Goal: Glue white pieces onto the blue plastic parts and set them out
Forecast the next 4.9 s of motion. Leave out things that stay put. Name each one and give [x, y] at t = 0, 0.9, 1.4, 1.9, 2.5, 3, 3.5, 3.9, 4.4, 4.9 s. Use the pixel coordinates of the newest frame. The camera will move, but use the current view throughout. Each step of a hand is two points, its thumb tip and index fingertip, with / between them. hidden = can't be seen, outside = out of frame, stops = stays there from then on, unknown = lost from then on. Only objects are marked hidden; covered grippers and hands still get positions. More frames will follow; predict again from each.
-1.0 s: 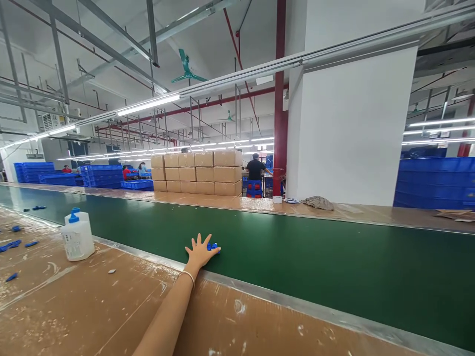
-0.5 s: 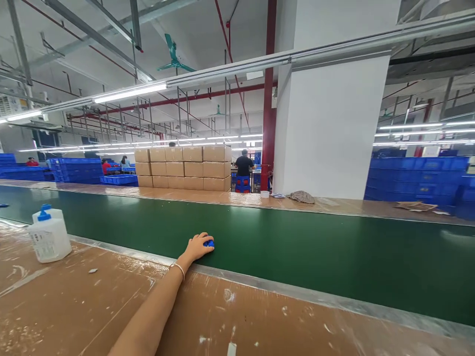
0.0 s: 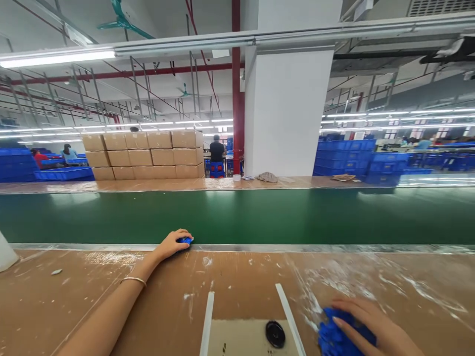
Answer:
bunch of blue and white plastic parts: [186, 240] outside outside outside stops
blue plastic part with white stem: hidden hidden hidden hidden outside hidden outside [133, 319] hidden hidden
left hand: [189, 244]/[192, 241] outside outside outside outside outside outside [145, 319]/[150, 317] outside outside
right hand: [338, 317]/[328, 305] outside outside outside outside unknown

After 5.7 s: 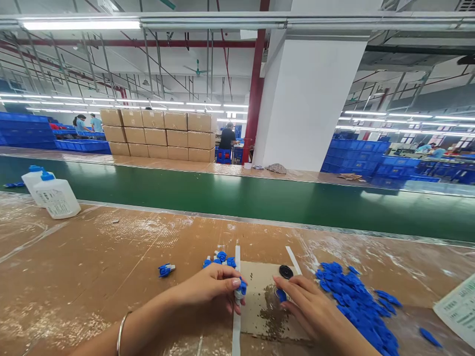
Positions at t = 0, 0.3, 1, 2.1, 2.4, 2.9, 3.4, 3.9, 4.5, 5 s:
blue plastic part with white stem: [240, 290] [247, 298] [252, 304] [188, 276] [173, 269] stops
blue plastic part with white stem: hidden hidden hidden [214, 285] [214, 287] [215, 292] [239, 293] [251, 305] [251, 303] hidden
flat blue plastic piece: [281, 295] [275, 308] [255, 303] hidden hidden hidden hidden hidden hidden hidden
flat blue plastic piece: hidden hidden hidden hidden hidden hidden [280, 293] [271, 305] [253, 302] hidden
left hand: [243, 281]/[247, 288] [249, 289]/[254, 295] [256, 308]/[259, 295] [210, 293]/[218, 285] [205, 294]/[218, 293] [216, 305]/[218, 297] [243, 294]/[245, 297] [252, 301]/[254, 290] [253, 302]/[253, 288] [195, 265]/[196, 271]
right hand: [286, 299]/[273, 279] [280, 310]/[278, 284] [257, 315]/[262, 291] [310, 304]/[307, 307] [329, 315]/[312, 303] [323, 309]/[315, 314] [288, 297]/[274, 275] [280, 312]/[277, 282] [255, 312]/[259, 291] [342, 335]/[326, 327]

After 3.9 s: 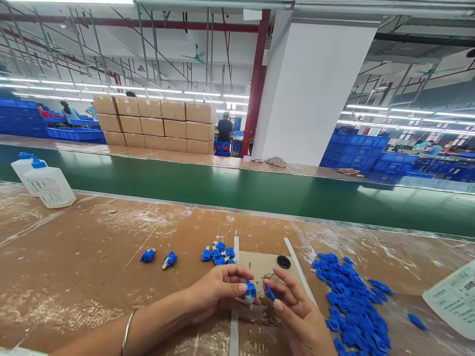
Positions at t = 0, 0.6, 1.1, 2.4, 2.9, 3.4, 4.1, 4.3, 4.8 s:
blue plastic part with white stem: [249, 293] [249, 291] hidden hidden hidden hidden [172, 263] stops
blue plastic part with white stem: [206, 254] [206, 254] [206, 254] [205, 257] [206, 258] [208, 257] [254, 298] [255, 300] [243, 292]
flat blue plastic piece: [269, 293] [251, 290] hidden hidden hidden hidden hidden hidden hidden
flat blue plastic piece: hidden hidden hidden hidden hidden [301, 294] [274, 295] [268, 296] [244, 290]
left hand: [250, 289]/[252, 279] [251, 290]/[252, 277] [193, 255]/[195, 260] [202, 262]/[205, 261] [205, 262]/[206, 260] [211, 263]/[208, 262] [253, 290]/[260, 298] [252, 291]/[263, 299] [257, 302]/[255, 299]
right hand: [279, 299]/[275, 271] [253, 299]/[257, 280] [335, 320]/[320, 313] [327, 314]/[306, 306] [326, 313]/[309, 303] [309, 299]/[294, 276] [282, 304]/[277, 273] [274, 305]/[271, 275] [253, 317]/[254, 289]

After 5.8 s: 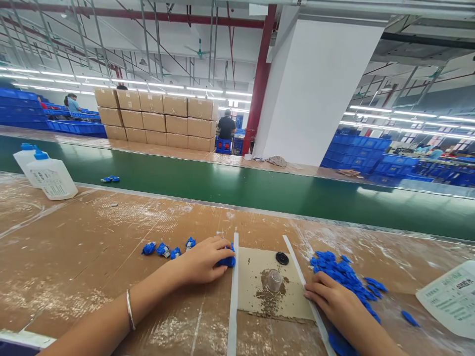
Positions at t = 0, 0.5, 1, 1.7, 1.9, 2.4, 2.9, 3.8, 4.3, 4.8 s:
blue plastic part with white stem: [230, 261] [235, 267] [246, 275] [256, 292] [252, 288] hidden hidden [183, 250] stops
blue plastic part with white stem: hidden hidden hidden [222, 257] [222, 257] [222, 257] [222, 261] [225, 264] [247, 275] [255, 284]
flat blue plastic piece: hidden hidden [279, 279] [263, 290] [253, 287] hidden hidden hidden hidden hidden
flat blue plastic piece: hidden hidden hidden hidden hidden hidden hidden [287, 283] [276, 286] [265, 284]
left hand: [224, 266]/[236, 260] [232, 275]/[238, 269] [251, 277]/[252, 270] [258, 287]/[259, 284] [263, 301]/[260, 290] [189, 249]/[198, 250] [219, 264]/[231, 262] [221, 270]/[228, 267] [250, 282]/[253, 282] [257, 286]/[263, 288]
right hand: [309, 287]/[305, 294] [312, 290]/[303, 287] [286, 283]/[276, 264] [272, 297]/[274, 270] [259, 304]/[257, 283] [334, 308]/[326, 306] [317, 298]/[310, 295] [295, 286]/[286, 258] [280, 290]/[278, 260] [273, 289]/[273, 264]

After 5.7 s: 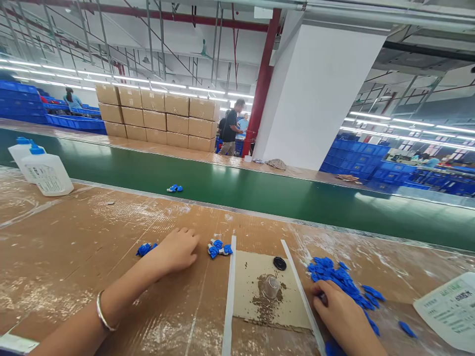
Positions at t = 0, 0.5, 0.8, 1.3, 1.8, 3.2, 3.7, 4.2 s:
blue plastic part with white stem: [213, 251] [213, 254] [213, 254] [228, 265] [244, 281] hidden hidden hidden
small bunch of blue and white parts: [175, 189] [175, 189] [175, 189] [175, 189] [175, 189] [175, 189] [175, 189] [235, 191]
flat blue plastic piece: hidden hidden hidden [299, 288] [275, 287] hidden hidden hidden
left hand: [191, 251]/[196, 249] [209, 256]/[216, 254] [210, 257]/[216, 256] [229, 270]/[231, 266] [246, 284]/[245, 277] [184, 262]/[189, 245] [183, 237]/[179, 234] [229, 199]/[226, 199]
right hand: [319, 295]/[312, 296] [313, 291]/[304, 289] [313, 301]/[301, 293] [304, 294]/[292, 276] [281, 293]/[276, 271] [302, 249]/[301, 234] unknown

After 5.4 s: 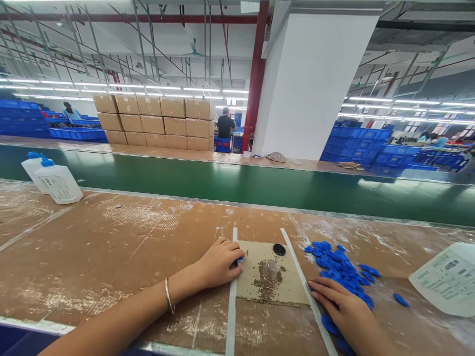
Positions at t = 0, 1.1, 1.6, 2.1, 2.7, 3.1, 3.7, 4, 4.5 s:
blue plastic part with white stem: [240, 261] [232, 265] [237, 262] [242, 265] [246, 271] [250, 278] stops
flat blue plastic piece: hidden hidden hidden [303, 281] [272, 273] [261, 276] [272, 267] [269, 273] [259, 276]
left hand: [241, 269]/[246, 262] [230, 269]/[236, 270] [236, 268]/[246, 266] [245, 273]/[247, 263] [250, 272]/[248, 262] [250, 279]/[253, 255] [250, 278]/[251, 261] stops
right hand: [316, 291]/[306, 287] [325, 300]/[305, 293] [324, 306]/[301, 292] [309, 287]/[293, 267] [277, 274]/[273, 247] [267, 278]/[265, 257] [278, 272]/[271, 252] [272, 278]/[269, 257] [265, 279]/[262, 262]

